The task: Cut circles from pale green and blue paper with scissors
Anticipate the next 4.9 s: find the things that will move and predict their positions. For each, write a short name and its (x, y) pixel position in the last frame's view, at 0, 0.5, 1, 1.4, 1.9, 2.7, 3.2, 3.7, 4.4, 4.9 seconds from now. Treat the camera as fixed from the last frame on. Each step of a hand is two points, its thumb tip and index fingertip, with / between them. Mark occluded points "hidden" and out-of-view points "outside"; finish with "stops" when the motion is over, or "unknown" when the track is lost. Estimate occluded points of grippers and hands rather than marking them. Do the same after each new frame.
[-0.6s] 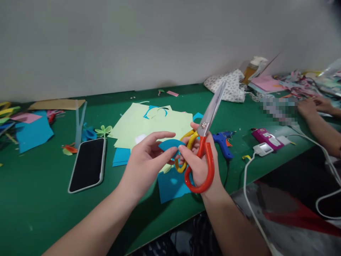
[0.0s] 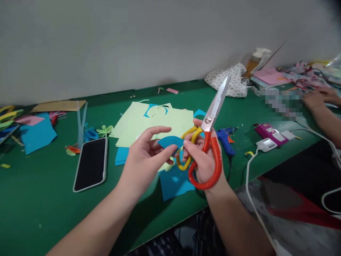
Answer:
red and yellow handled scissors: (206, 132) (200, 134) (161, 163) stops
blue paper circle: (172, 144) (172, 141) (136, 124) (135, 126) stops
left hand: (178, 145)/(170, 131) (174, 141)/(168, 130) (140, 127)/(120, 107) (141, 128)/(123, 109) (140, 129)/(125, 109) (143, 131)/(125, 108) (142, 132)/(126, 109) (142, 131)/(127, 106) (143, 132)/(129, 110) (142, 132)/(129, 109)
right hand: (185, 141)/(193, 122) (178, 145)/(187, 126) (137, 205)/(152, 150) (146, 201)/(154, 153) (146, 195)/(153, 155) (151, 201)/(152, 151) (146, 196)/(153, 156) (147, 199)/(152, 154) (144, 199)/(151, 154) (146, 204)/(153, 152)

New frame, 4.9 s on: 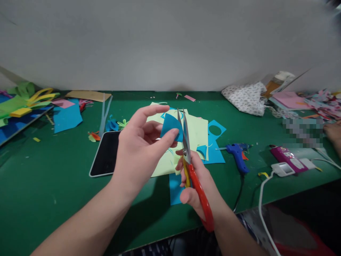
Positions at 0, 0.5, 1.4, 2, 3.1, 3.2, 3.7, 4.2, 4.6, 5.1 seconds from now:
right hand: (183, 200)/(175, 153) (177, 195)/(175, 154) (186, 200)/(174, 155) (184, 201)/(173, 156) (187, 204)/(175, 157) (186, 204)/(174, 156) (186, 195)/(174, 156) (183, 195)/(174, 156) (174, 196)/(174, 156) (182, 198)/(174, 158)

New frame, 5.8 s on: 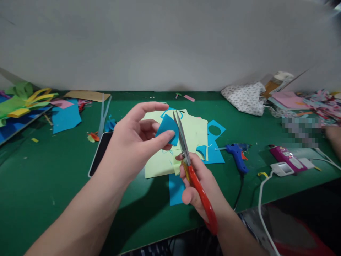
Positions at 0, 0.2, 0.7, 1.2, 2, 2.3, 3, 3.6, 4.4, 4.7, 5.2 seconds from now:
red and yellow handled scissors: (189, 166) (189, 166) (189, 165) (188, 165) (187, 166) (187, 166) (187, 166) (210, 145) (218, 142) stops
blue paper circle: (168, 129) (169, 130) (169, 130) (168, 130) (167, 132) (167, 132) (167, 132) (174, 130) (191, 148) (196, 146) (198, 145)
left hand: (174, 133)/(169, 110) (175, 133)/(171, 111) (176, 134)/(170, 110) (177, 132)/(172, 110) (175, 134)/(171, 109) (176, 135)/(173, 109) (173, 134)/(171, 110) (181, 132)/(171, 121) (199, 148)/(192, 142) (202, 151)/(197, 139) (200, 148)/(193, 128)
right hand: (184, 203)/(174, 157) (185, 207)/(174, 158) (185, 206)/(173, 157) (179, 199)/(172, 158) (184, 206)/(172, 157) (187, 206)/(172, 157) (181, 203)/(172, 161) (207, 150)/(207, 140) (196, 155)/(197, 140) (201, 150)/(205, 139) (204, 149)/(214, 136)

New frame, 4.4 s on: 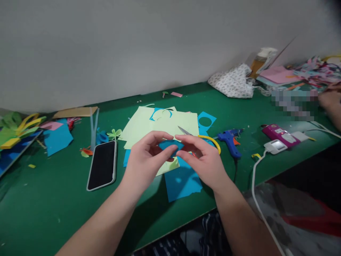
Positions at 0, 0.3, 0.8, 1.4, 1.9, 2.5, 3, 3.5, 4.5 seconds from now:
blue paper circle: (170, 146) (175, 144) (177, 142) (181, 142) (177, 143) (175, 146) (174, 143) (177, 144) (178, 145)
left hand: (178, 146)/(172, 141) (181, 148)/(176, 137) (179, 145)/(171, 127) (170, 135)/(177, 134) (176, 142)/(175, 134) (171, 140)/(165, 130) (177, 142)/(177, 149) (171, 142)/(162, 123) (156, 131)/(161, 126)
right hand: (177, 152)/(174, 138) (183, 146)/(182, 136) (184, 145)/(191, 131) (189, 141)/(192, 135) (186, 143)/(188, 139) (177, 153)/(183, 139) (175, 154)/(184, 139) (183, 142)/(184, 139) (191, 139)/(190, 142)

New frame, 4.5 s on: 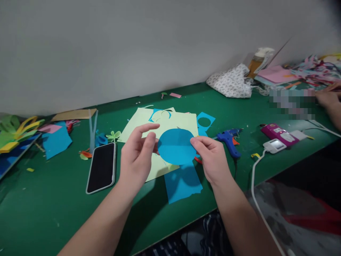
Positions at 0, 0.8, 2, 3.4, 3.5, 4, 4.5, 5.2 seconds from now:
blue paper circle: (177, 146) (178, 145) (159, 161) (155, 155) (157, 157) (160, 157) (160, 155) (159, 154)
pale green paper circle: (173, 166) (173, 166) (173, 166) (173, 166) (171, 167) (174, 159) (168, 159) (162, 160)
left hand: (154, 133)/(159, 128) (172, 143)/(163, 128) (160, 158)/(156, 149) (159, 156)/(155, 154) (160, 159)/(157, 154) (162, 156)/(160, 148) (160, 153)/(165, 153) (161, 158)/(164, 156)
right hand: (190, 140)/(188, 143) (186, 139)/(191, 150) (164, 160)/(168, 155) (168, 158)/(170, 155) (170, 161)/(171, 162) (172, 151)/(173, 147) (169, 153)/(169, 152) (167, 160)/(162, 151)

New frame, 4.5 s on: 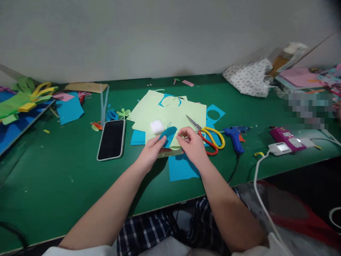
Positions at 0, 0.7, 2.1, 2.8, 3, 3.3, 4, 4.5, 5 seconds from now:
blue paper circle: (168, 137) (167, 136) (170, 139) (170, 141) (168, 138) (170, 141) (171, 144) (167, 140) (168, 140)
pale green paper circle: (177, 141) (171, 141) (171, 142) (170, 142) (168, 139) (170, 142) (171, 144) (167, 140) (167, 140)
left hand: (170, 134)/(172, 137) (169, 140)/(171, 139) (171, 140)/(166, 127) (171, 142)/(166, 128) (168, 138)/(163, 128) (172, 142)/(167, 132) (175, 145)/(171, 132) (171, 140)/(167, 131) (170, 140)/(167, 133)
right hand: (177, 137)/(177, 135) (174, 143)/(171, 134) (175, 136)/(176, 130) (174, 137)/(175, 128) (173, 138)/(174, 129) (176, 136)/(178, 127) (175, 136)/(176, 126) stops

